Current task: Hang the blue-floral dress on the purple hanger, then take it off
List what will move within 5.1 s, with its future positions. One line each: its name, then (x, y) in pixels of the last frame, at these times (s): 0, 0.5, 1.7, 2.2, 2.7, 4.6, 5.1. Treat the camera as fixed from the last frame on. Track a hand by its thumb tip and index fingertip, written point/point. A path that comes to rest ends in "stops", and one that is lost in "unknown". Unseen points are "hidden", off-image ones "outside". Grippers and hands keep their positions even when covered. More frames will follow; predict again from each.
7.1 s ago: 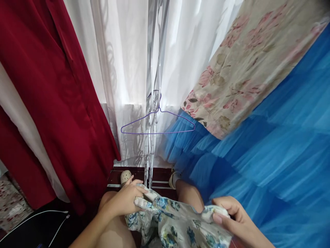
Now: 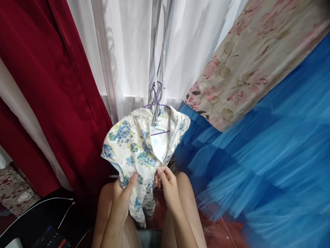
blue-floral white dress: (142, 155) (152, 150) (153, 141) (151, 139) (161, 159) (153, 156) (154, 149)
purple wire hanger: (156, 115) (156, 115) (156, 115) (156, 115) (156, 115) (156, 115) (154, 107)
right hand: (159, 169)/(159, 177) (158, 180)/(161, 191) (158, 126)/(159, 132) (156, 141)/(158, 145) (160, 170)/(160, 170) unknown

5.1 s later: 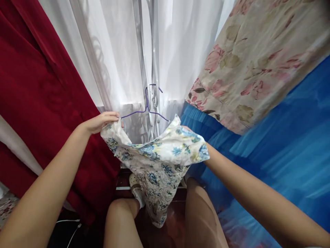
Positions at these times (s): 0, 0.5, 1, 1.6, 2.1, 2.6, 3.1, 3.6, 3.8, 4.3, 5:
blue-floral white dress: (156, 165) (157, 167) (161, 157) (89, 226) (153, 177) (157, 174) (155, 179) (170, 165) (164, 166) (159, 168) (164, 175)
purple wire hanger: (147, 118) (149, 120) (137, 109) (118, 182) (157, 111) (160, 126) stops
left hand: (119, 119)/(121, 121) (121, 128)/(123, 133) (122, 120)/(120, 123) (162, 144)/(160, 142) (114, 159)/(129, 153) (150, 201)/(144, 190) (149, 212)/(140, 199) (171, 218)/(173, 222) (168, 223)/(173, 229) (169, 223)/(173, 225) (157, 131)/(158, 132)

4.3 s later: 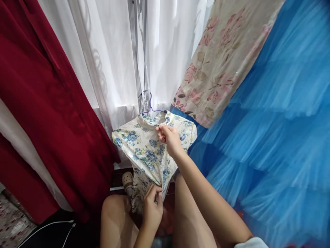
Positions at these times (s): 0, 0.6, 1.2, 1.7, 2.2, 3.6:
blue-floral white dress: (152, 152) (156, 153) (163, 157) (176, 150) (168, 195) (143, 157)
left hand: (160, 192)/(163, 193) (151, 122)/(152, 123) (127, 142)/(127, 145) (164, 151)/(166, 153) (163, 171)/(172, 168) (111, 128)/(115, 127)
right hand: (160, 125)/(157, 130) (158, 131)/(157, 138) (171, 150)/(174, 159) (172, 169)/(170, 161) (180, 194)/(169, 184) (165, 137)/(165, 140)

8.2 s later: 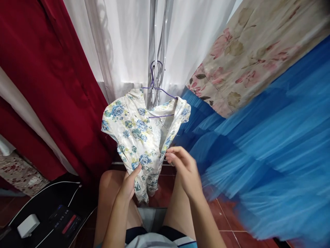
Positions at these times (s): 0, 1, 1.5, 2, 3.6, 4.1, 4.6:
blue-floral white dress: (142, 141) (154, 138) (151, 136) (150, 135) (146, 129) (161, 151) (189, 181)
left hand: (140, 165)/(139, 158) (152, 168)/(152, 171) (151, 171)/(153, 171) (165, 172)/(167, 175) (104, 82)/(106, 88) (144, 126)/(145, 130) (178, 170)/(177, 170)
right hand: (174, 161)/(170, 162) (160, 139)/(161, 147) (152, 166)/(154, 173) (154, 95)/(154, 102) (154, 126)/(159, 131) (164, 155)/(165, 153) (189, 153)/(191, 156)

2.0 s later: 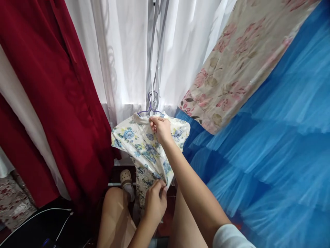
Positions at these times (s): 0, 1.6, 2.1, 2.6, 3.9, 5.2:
blue-floral white dress: (150, 152) (146, 146) (160, 167) (187, 195) (153, 149) (109, 182)
purple wire hanger: (150, 114) (150, 114) (150, 114) (150, 114) (152, 112) (118, 139)
left hand: (165, 188)/(166, 191) (112, 108)/(113, 112) (144, 143)/(144, 146) (176, 184)/(176, 185) (131, 114)/(129, 117) (140, 126)/(140, 130)
right hand: (152, 118)/(152, 123) (153, 143)/(157, 147) (162, 171)/(164, 168) (184, 167)/(187, 170) (178, 128)/(177, 132) (164, 175)/(154, 150)

